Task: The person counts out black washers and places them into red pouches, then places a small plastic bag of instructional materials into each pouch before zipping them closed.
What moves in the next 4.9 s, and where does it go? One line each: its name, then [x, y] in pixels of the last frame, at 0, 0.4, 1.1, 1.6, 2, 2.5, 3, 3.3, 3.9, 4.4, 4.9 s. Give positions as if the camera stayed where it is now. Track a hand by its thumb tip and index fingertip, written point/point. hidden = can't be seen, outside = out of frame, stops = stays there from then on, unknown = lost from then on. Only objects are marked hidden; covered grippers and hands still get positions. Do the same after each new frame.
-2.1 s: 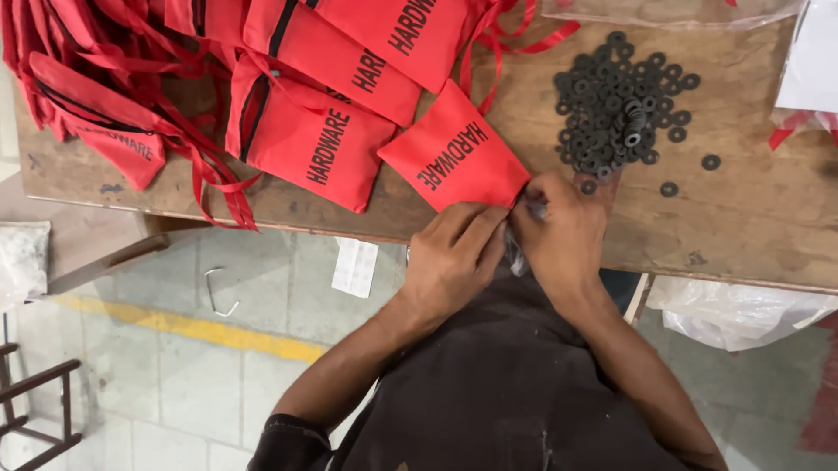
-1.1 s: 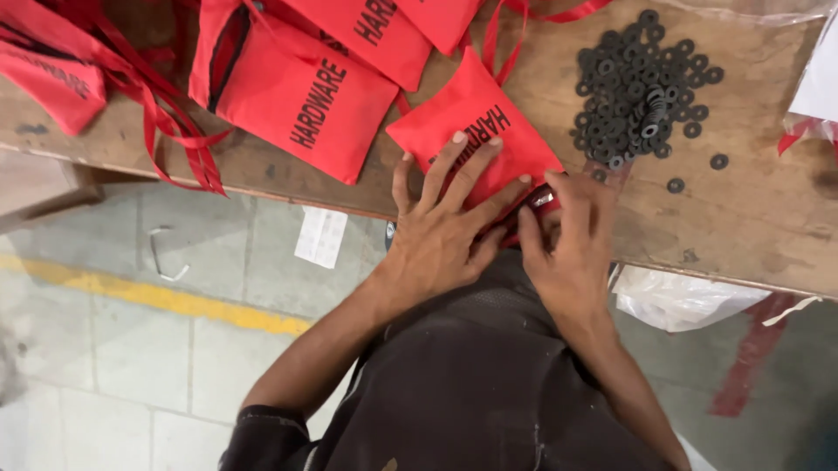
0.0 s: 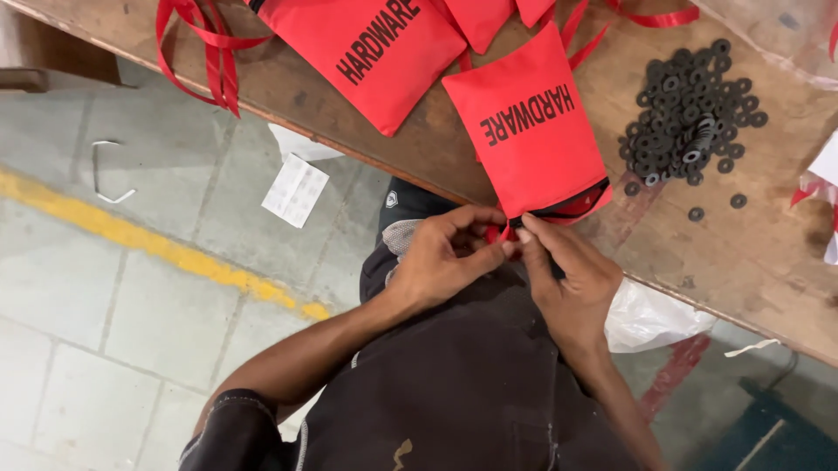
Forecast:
red HARDWARE zip pouch: [528, 128] [532, 142] [505, 143] [507, 156] [494, 161] [582, 193] outside outside outside hidden hidden
left hand: [505, 246]/[507, 219] [487, 235]/[494, 234] [488, 218]/[494, 227] [477, 227]/[487, 236] [467, 231]/[482, 236] [529, 276]/[525, 274] [594, 300]/[580, 302] [588, 263]/[577, 263] [613, 250]/[607, 243] [608, 212]/[600, 206] [599, 219]/[579, 216]
right hand: [525, 235]/[529, 215] [626, 194]/[634, 182] [592, 196]/[604, 186] [673, 220]/[670, 195] [604, 227]/[597, 202] [654, 236]/[657, 220] outside outside outside outside outside

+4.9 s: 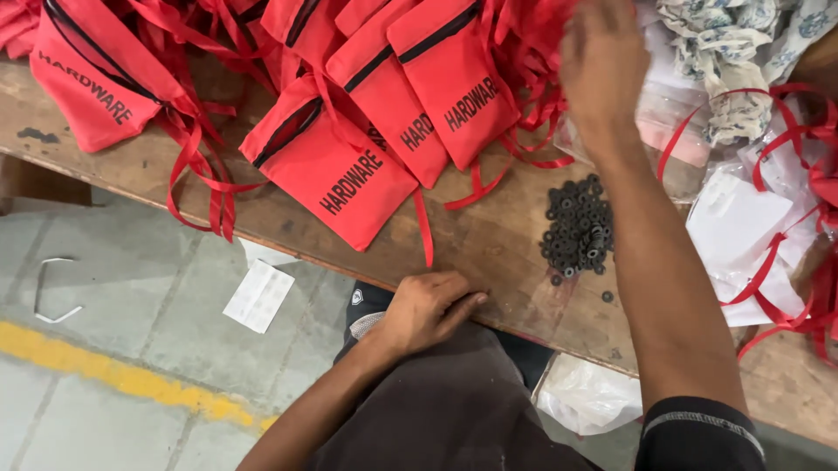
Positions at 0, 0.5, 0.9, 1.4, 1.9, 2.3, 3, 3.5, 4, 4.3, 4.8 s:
red HARDWARE zip pouch: [543, 26] [583, 143] [424, 226] [406, 233] [403, 252] stops
black washer: hidden hidden hidden hidden hidden [522, 301] [513, 301] [485, 327] [488, 319] stops
left hand: [479, 300]/[466, 299] [461, 262]/[463, 224] [368, 238]/[352, 195] [338, 244]/[353, 214] [441, 364]/[473, 350] [470, 348]/[489, 357] [467, 300]/[509, 329] [450, 296]/[500, 331] [454, 294]/[504, 336] [451, 292]/[502, 333] [449, 294]/[498, 331]
right hand: [569, 36]/[569, 25] [664, 138]/[698, 106] [468, 272]/[493, 228] [442, 311]/[466, 272] [537, 264]/[543, 247] [534, 295]/[537, 291] [522, 311]/[519, 294] [501, 340]/[489, 321] [511, 322]/[512, 310] [514, 326]/[508, 311] [497, 325]/[495, 307]

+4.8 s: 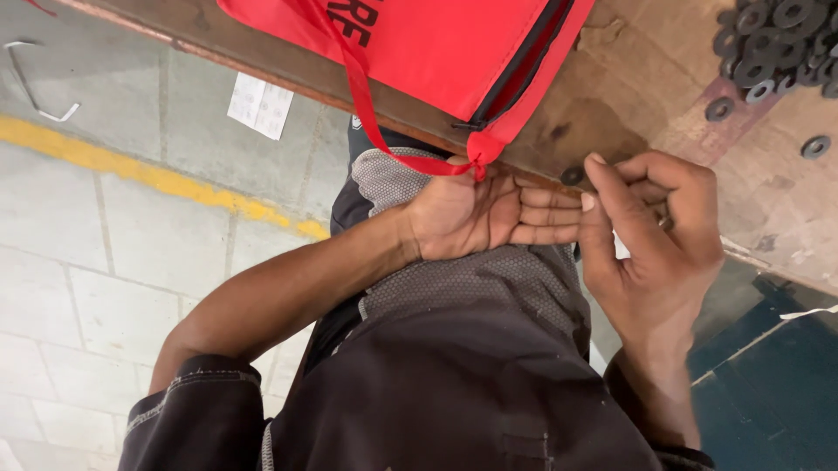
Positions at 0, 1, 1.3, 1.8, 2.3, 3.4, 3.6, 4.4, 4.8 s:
black washer: [572, 174] [503, 193] [500, 190] [496, 189] [496, 191] [491, 191] [489, 194] [496, 198] [499, 195]
black washer: hidden hidden hidden hidden [644, 129] [509, 192] [508, 195] [512, 201] [514, 200]
left hand: [505, 125]/[584, 191] [518, 127]/[595, 178] [519, 130]/[591, 178] [516, 135]/[592, 180] [517, 132]/[592, 179] [501, 126]/[574, 182] [491, 113]/[589, 174] [508, 131]/[590, 176] [508, 128]/[594, 178]
right hand: [586, 192]/[592, 162] [726, 125]/[770, 89] [733, 114]/[752, 80] [725, 112]/[741, 89] [690, 170]/[705, 140] [586, 203]/[582, 191] [623, 201]/[632, 185] [750, 100]/[775, 62] [630, 157]/[647, 137]

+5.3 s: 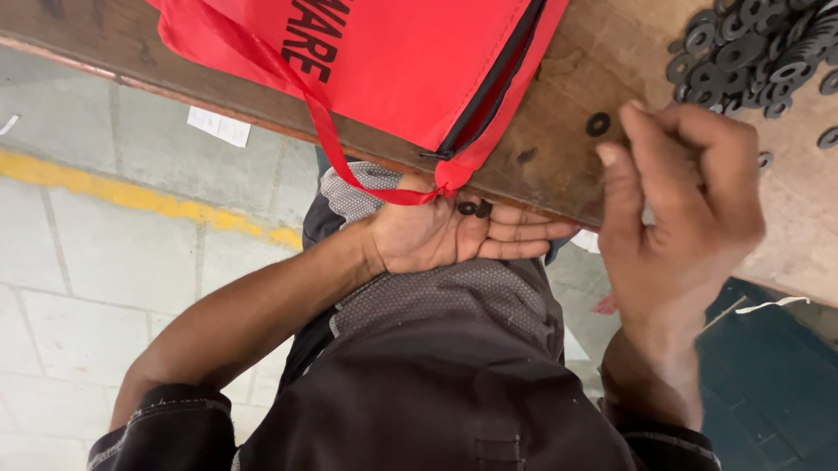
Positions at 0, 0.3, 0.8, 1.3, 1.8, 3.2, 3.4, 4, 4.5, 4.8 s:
black washer: [483, 209] [479, 207] [476, 204] [469, 211] [479, 215] [480, 214] [480, 218] [477, 212] [474, 224] [475, 225]
black washer: [597, 124] [572, 138] [515, 203] [508, 205] [512, 210] [511, 215] [511, 218] [510, 210] [505, 226] [508, 227]
black washer: hidden hidden hidden hidden hidden [625, 129] [571, 191] [529, 211] [526, 225] [529, 225]
left hand: [475, 137]/[562, 186] [477, 137]/[560, 186] [460, 135]/[538, 186] [443, 122]/[549, 188] [458, 129]/[558, 189] [480, 143]/[555, 192] [477, 145]/[555, 190] [462, 137]/[549, 198] [490, 172]/[557, 216] [494, 172]/[562, 220]
right hand: [618, 151]/[634, 115] [583, 143]/[585, 126] [542, 224]/[524, 217] [578, 221]/[591, 210] [730, 123]/[756, 74] [634, 186]/[646, 143] [586, 202]/[579, 175] [557, 226]/[549, 221] [582, 222]/[595, 216] [595, 230]/[608, 220]

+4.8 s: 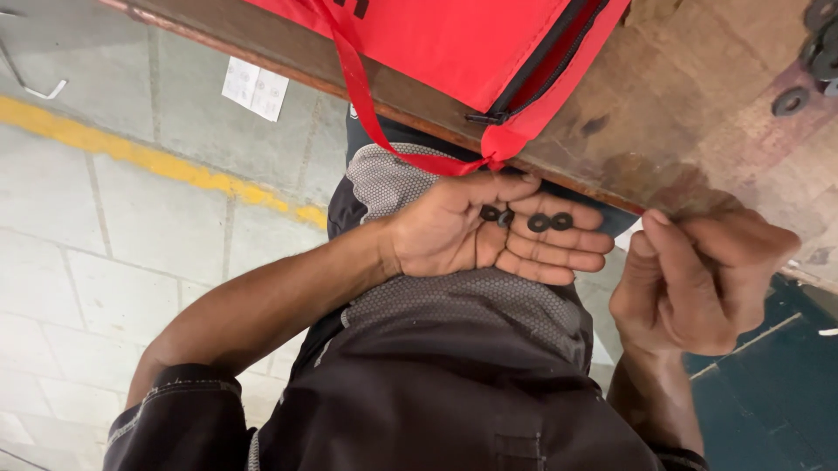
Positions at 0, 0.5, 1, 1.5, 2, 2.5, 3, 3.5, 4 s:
black washer: [790, 101] [790, 101] [790, 101] [790, 101] [771, 119] [754, 130] [688, 153] stops
left hand: [529, 164]/[596, 218] [524, 163]/[596, 215] [535, 176]/[597, 222] [531, 182]/[588, 217] [530, 182]/[582, 218] [526, 179]/[585, 218] [523, 182]/[580, 215] [528, 182]/[580, 219] [532, 189]/[575, 226]
right hand: [630, 231]/[645, 221] [683, 223]/[700, 202] [728, 202]/[757, 155] [766, 180]/[788, 158] [725, 186]/[729, 152] [731, 166]/[746, 132] [759, 207]/[780, 188] [719, 217]/[740, 191] [717, 225]/[725, 201]

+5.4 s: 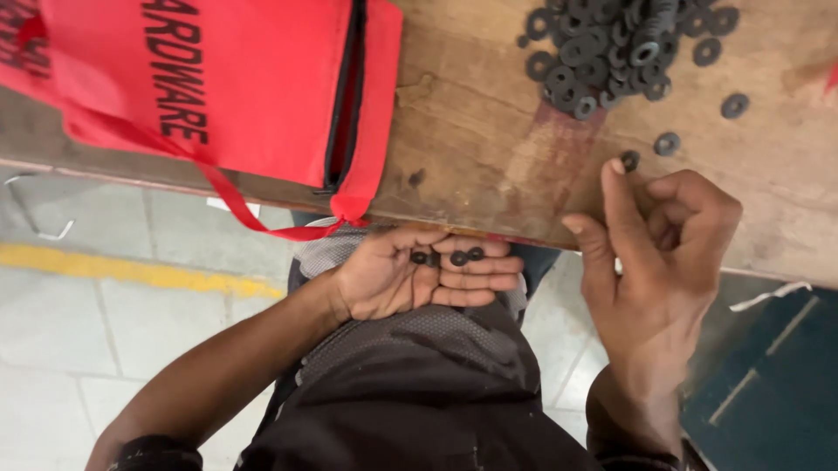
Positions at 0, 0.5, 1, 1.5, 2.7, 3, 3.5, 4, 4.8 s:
black washer: [418, 258] [425, 255] [415, 259] [417, 260] [412, 262] [416, 263] [416, 277] [343, 230] [339, 180]
black washer: [433, 259] [438, 258] [429, 262] [431, 262] [427, 263] [431, 263] [431, 278] [365, 221] [358, 170]
black washer: [458, 258] [466, 256] [456, 260] [457, 260] [454, 255] [458, 255] [461, 274] [396, 200] [385, 145]
black washer: [475, 253] [482, 252] [472, 255] [474, 254] [469, 248] [474, 247] [478, 268] [415, 180] [398, 119]
black washer: [628, 161] [633, 167] [638, 174] [645, 183] stops
black washer: hidden hidden [573, 107] [510, 183] hidden hidden [476, 297] [431, 206] [416, 146]
left hand: [443, 219]/[505, 248] [447, 214]/[513, 244] [434, 220]/[504, 248] [432, 219]/[503, 242] [423, 221]/[497, 232] [430, 227]/[504, 240] [438, 235]/[511, 259] [331, 142]/[471, 145] [297, 86]/[439, 80]
right hand: [562, 223]/[601, 176] [602, 204]/[652, 155] [587, 126]/[590, 107] [529, 186]/[550, 177] [503, 221]/[488, 215] [528, 239]/[522, 241] [540, 293]/[546, 286] [585, 126]/[579, 94] [433, 191]/[434, 173]

